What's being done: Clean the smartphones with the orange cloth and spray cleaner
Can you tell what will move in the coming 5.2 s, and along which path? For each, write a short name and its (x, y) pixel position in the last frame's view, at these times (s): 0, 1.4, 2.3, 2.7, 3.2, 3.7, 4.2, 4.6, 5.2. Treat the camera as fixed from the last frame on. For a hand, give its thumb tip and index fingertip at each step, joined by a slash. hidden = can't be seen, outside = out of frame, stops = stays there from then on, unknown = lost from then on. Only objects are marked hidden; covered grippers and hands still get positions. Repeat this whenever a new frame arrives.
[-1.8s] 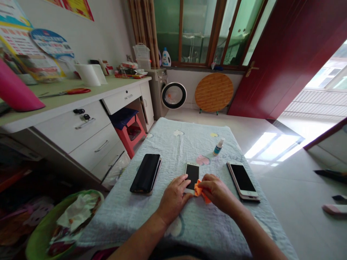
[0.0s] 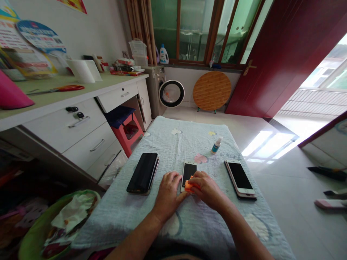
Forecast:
orange cloth: (190, 186) (186, 173) (186, 189) (194, 174) (185, 165) (195, 166) (195, 191) (184, 192) (194, 191)
left hand: (189, 190)/(184, 177) (188, 191)/(179, 167) (188, 191)/(183, 168) (189, 192)/(184, 170) (189, 192)/(185, 170) (189, 191)/(184, 170) (187, 193)/(183, 171) (184, 196)/(181, 169) (193, 196)/(182, 168)
right hand: (192, 186)/(189, 190) (188, 175)/(187, 179) (189, 194)/(184, 196) (196, 174)/(192, 178) (187, 162)/(184, 164) (198, 167)/(194, 167) (198, 192)/(195, 200) (184, 190)/(183, 196) (197, 191)/(193, 198)

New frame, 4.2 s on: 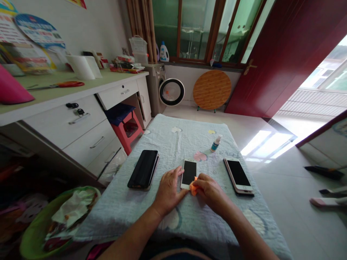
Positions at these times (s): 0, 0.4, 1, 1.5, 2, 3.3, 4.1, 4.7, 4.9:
orange cloth: (194, 187) (183, 188) (193, 187) (190, 160) (183, 180) (188, 183) (203, 184) (193, 182) (191, 178)
left hand: (186, 189)/(183, 168) (184, 192)/(181, 165) (192, 191)/(182, 164) (190, 189)/(185, 166) (190, 192)/(182, 165) (190, 191)/(184, 166) (191, 193)/(187, 177) stops
right hand: (197, 188)/(194, 195) (183, 186)/(183, 191) (196, 187)/(192, 194) (193, 159)/(189, 158) (185, 179)/(183, 185) (191, 182)/(187, 186) (203, 182)/(200, 183) (189, 175)/(190, 177) (189, 177)/(189, 174)

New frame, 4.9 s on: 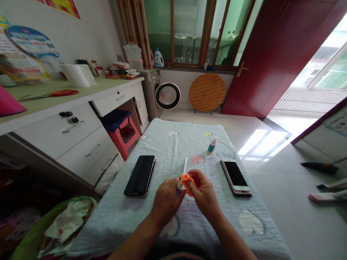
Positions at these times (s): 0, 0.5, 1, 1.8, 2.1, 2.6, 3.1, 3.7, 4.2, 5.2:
orange cloth: (188, 182) (178, 169) (179, 163) (183, 158) (187, 156) (185, 158) (186, 159) (188, 162) (190, 160) (196, 167)
left hand: (185, 189)/(183, 181) (181, 186)/(180, 179) (181, 187)/(180, 177) (181, 185)/(180, 177) (179, 184)/(178, 178) (179, 183)/(179, 177) (178, 182)/(177, 175) (178, 183)/(180, 179) (176, 181)/(179, 177) (172, 176)/(175, 178)
right hand: (186, 181)/(186, 178) (180, 168)/(176, 169) (182, 162)/(177, 162) (183, 158)/(180, 157) (187, 154)/(183, 155) (185, 155)/(181, 156) (187, 160)/(185, 164) (188, 159)/(183, 160) (191, 158)/(186, 159) (194, 162)/(194, 166)

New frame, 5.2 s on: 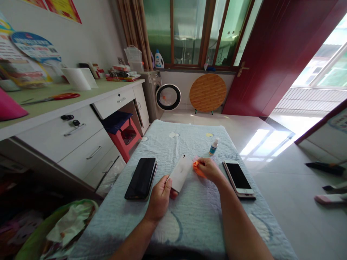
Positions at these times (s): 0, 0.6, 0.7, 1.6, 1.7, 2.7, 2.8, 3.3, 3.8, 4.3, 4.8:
orange cloth: (198, 169) (194, 161) (194, 161) (194, 167) (193, 167) (193, 170) (193, 173) (193, 181) (191, 167) (188, 185) (188, 158)
left hand: (173, 179)/(176, 181) (174, 177)/(177, 171) (173, 177)/(177, 170) (175, 177)/(176, 171) (175, 178)/(176, 171) (182, 191)/(182, 179) (182, 190)/(181, 179) stops
right hand: (196, 164)/(196, 168) (194, 154)/(194, 156) (193, 154)/(194, 156) (193, 161)/(194, 161) (192, 162)/(192, 161) (194, 167)/(191, 164) (193, 171)/(191, 169) (193, 177)/(190, 176) (191, 164)/(187, 163) (187, 181)/(183, 180) (188, 155)/(186, 155)

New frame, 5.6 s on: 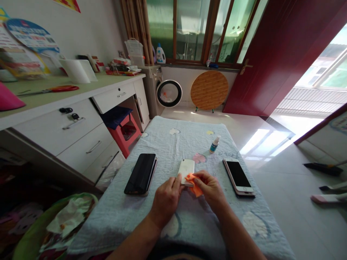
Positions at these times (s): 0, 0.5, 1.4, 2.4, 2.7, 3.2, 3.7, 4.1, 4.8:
orange cloth: (194, 184) (202, 182) (185, 183) (194, 186) (183, 184) (198, 186) (193, 187) (189, 188) (199, 187)
left hand: (183, 186)/(182, 176) (182, 185)/(185, 179) (183, 185)/(186, 180) (182, 185)/(185, 179) (182, 184)/(186, 181) stops
right hand: (193, 179)/(191, 178) (201, 177)/(199, 177) (183, 185)/(188, 185) (192, 183)/(193, 187) (183, 182)/(184, 186) (196, 183)/(198, 186) (191, 184)/(194, 186) (188, 185)/(191, 187) (195, 186)/(201, 188)

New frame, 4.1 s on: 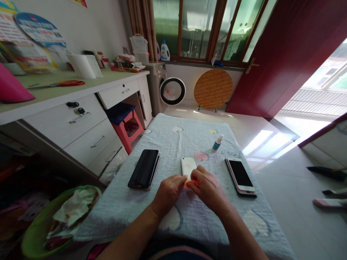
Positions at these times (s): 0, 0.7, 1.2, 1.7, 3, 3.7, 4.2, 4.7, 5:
orange cloth: (191, 184) (201, 184) (193, 185) (210, 186) (184, 184) (188, 161) (183, 175) (189, 175) (190, 174)
left hand: (186, 183)/(189, 179) (186, 184)/(189, 178) (187, 184)/(190, 180) (184, 183)/(188, 178) (189, 186)/(182, 173) (188, 188)/(183, 175) (188, 187)/(179, 170) (188, 188)/(181, 172) (189, 189)/(181, 172)
right hand: (190, 181)/(193, 184) (197, 183)/(203, 185) (191, 184)/(194, 185) (205, 178)/(208, 179) (189, 185)/(183, 187) (191, 159)/(186, 160) (186, 174)/(180, 176) (192, 173)/(192, 174) (192, 174)/(188, 172)

